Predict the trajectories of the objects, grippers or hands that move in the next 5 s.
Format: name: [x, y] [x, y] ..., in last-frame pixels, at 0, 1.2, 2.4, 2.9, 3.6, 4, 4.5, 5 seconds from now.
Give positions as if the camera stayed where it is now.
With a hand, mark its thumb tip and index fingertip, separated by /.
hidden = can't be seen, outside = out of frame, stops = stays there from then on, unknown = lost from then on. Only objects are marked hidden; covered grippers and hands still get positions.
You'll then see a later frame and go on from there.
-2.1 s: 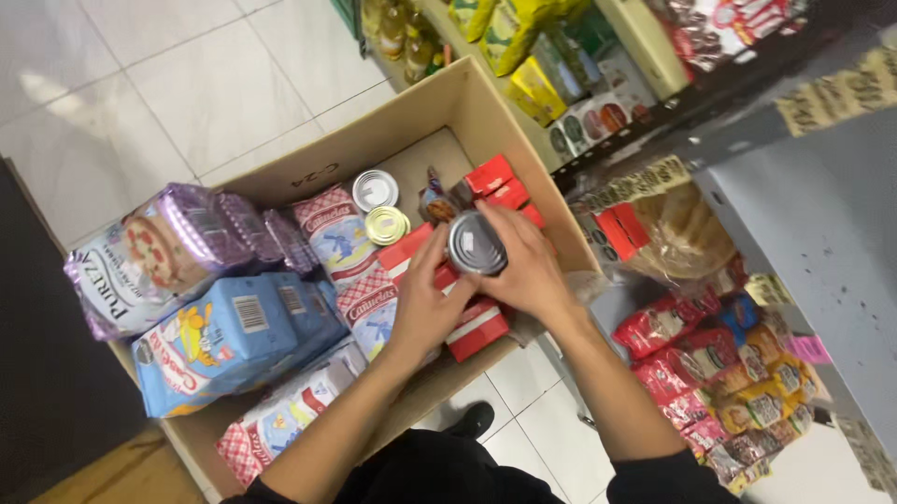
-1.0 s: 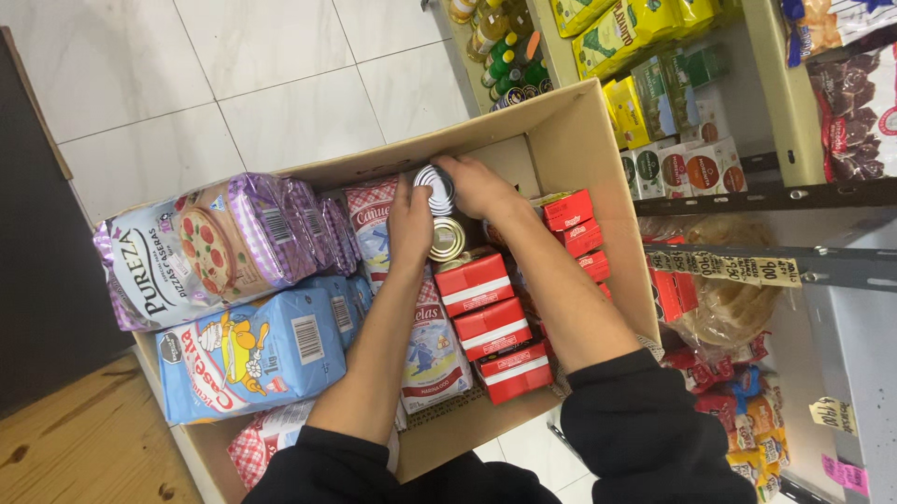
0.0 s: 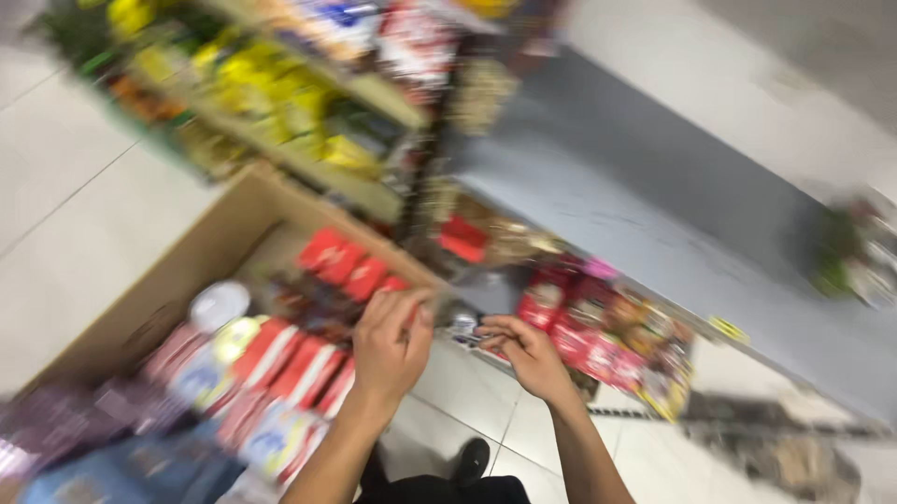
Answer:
dark can with silver lid: hidden [872, 286] [882, 356] [753, 358] [242, 316] [204, 315] [205, 323] [209, 331]
left hand: [429, 308]/[436, 295] outside/[880, 304] [892, 379]/[873, 328] [752, 401]/[740, 335] [256, 349]/[205, 326] [198, 333]/[181, 328] [176, 340]/[174, 337] [281, 325]/[249, 290]
right hand: [505, 345]/[482, 320] [859, 289]/outside [848, 355]/outside [723, 377]/[770, 352] [259, 348]/[219, 291] [216, 332]/[198, 294] [205, 319]/[212, 299] [321, 348]/[311, 334]

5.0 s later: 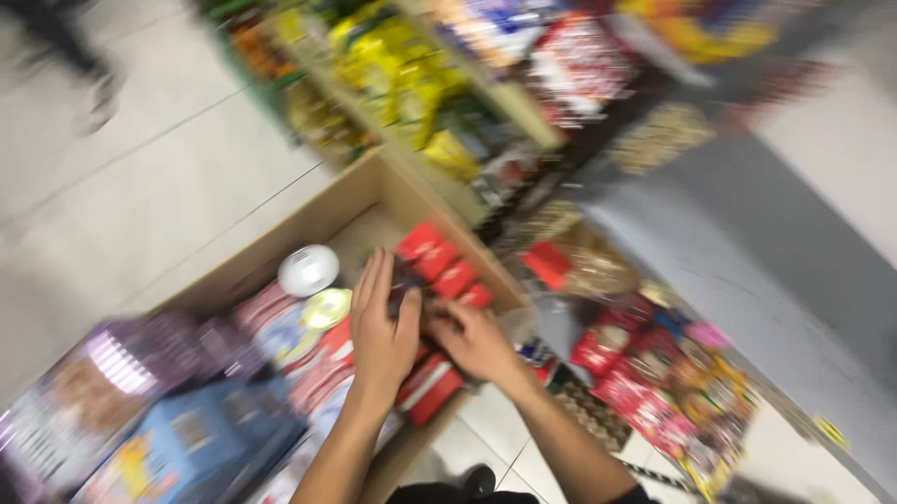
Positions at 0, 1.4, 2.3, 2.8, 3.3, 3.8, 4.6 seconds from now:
green-label vegetable can: hidden outside [440, 325] [318, 233] [319, 222] [332, 244] [329, 249]
left hand: [413, 293]/[389, 252] outside [443, 323]/[410, 281] [342, 265]/[322, 242] [337, 266]/[325, 237] [345, 267]/[336, 249] [342, 268]/[336, 254]
right hand: [432, 323]/[423, 307] outside [427, 340]/[422, 262] [340, 258]/[335, 200] [348, 253]/[343, 193] [350, 255]/[360, 228] [337, 232]/[350, 232]

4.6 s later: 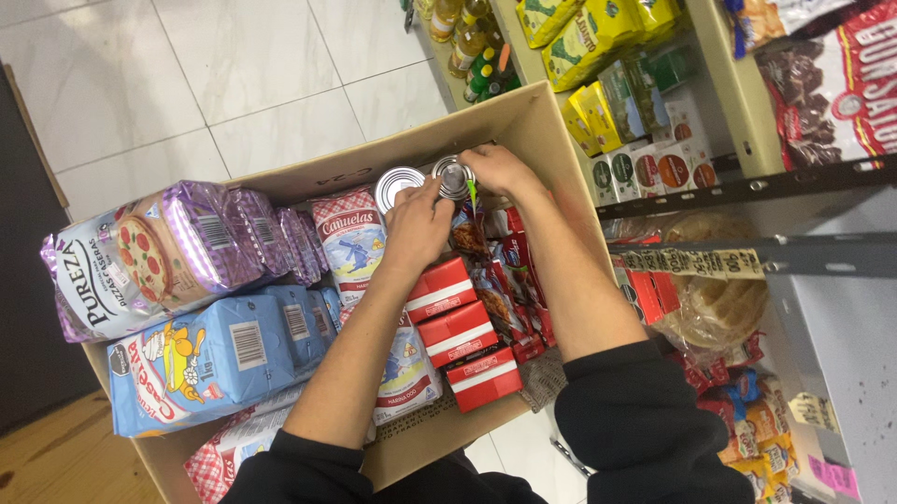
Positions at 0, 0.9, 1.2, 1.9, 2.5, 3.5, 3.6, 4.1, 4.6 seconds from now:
green-label vegetable can: [453, 179] hidden hidden hidden [726, 471] hidden hidden hidden hidden
green and red label pea can: outside outside outside outside outside [478, 174] [483, 173] [471, 182] [473, 186]
left hand: [447, 201]/[442, 180] outside outside outside outside [530, 344]/[519, 288] [524, 341]/[514, 288] [528, 347]/[520, 300] [530, 350]/[519, 305]
right hand: [453, 155]/[462, 159] outside outside outside outside [466, 189]/[504, 137] [469, 195]/[508, 142] [460, 201]/[493, 158] [450, 203]/[498, 168]

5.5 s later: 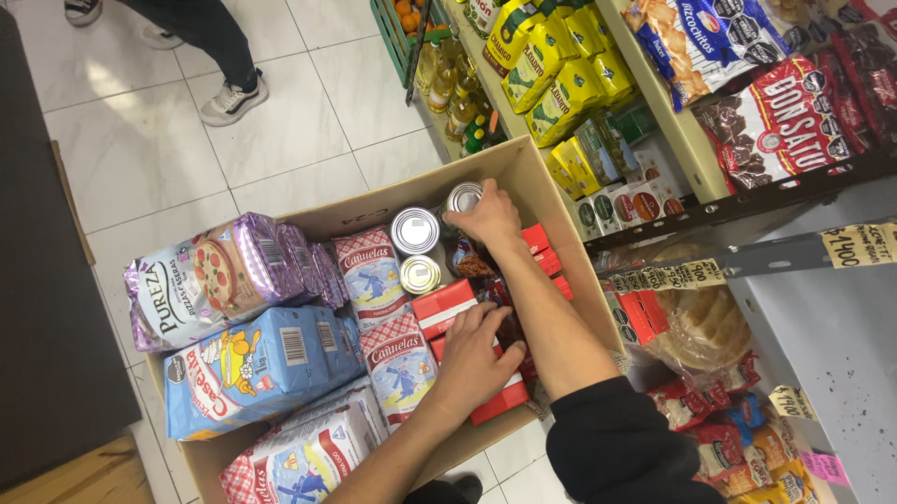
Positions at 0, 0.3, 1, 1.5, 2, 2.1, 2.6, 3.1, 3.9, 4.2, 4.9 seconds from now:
green and red label pea can: [464, 204] [470, 235] stops
green and red label pea can: outside outside outside outside outside outside outside outside [511, 229] [496, 236] [502, 250]
left hand: [522, 348]/[511, 312] [548, 358]/[538, 324] outside outside outside outside outside outside [554, 424]/[542, 372] [551, 418]/[543, 374] [578, 443]/[575, 395]
right hand: [443, 217]/[483, 190] [480, 241]/[520, 204] outside outside outside outside outside outside [517, 255]/[524, 216] [496, 268]/[500, 230] [547, 324]/[556, 315]

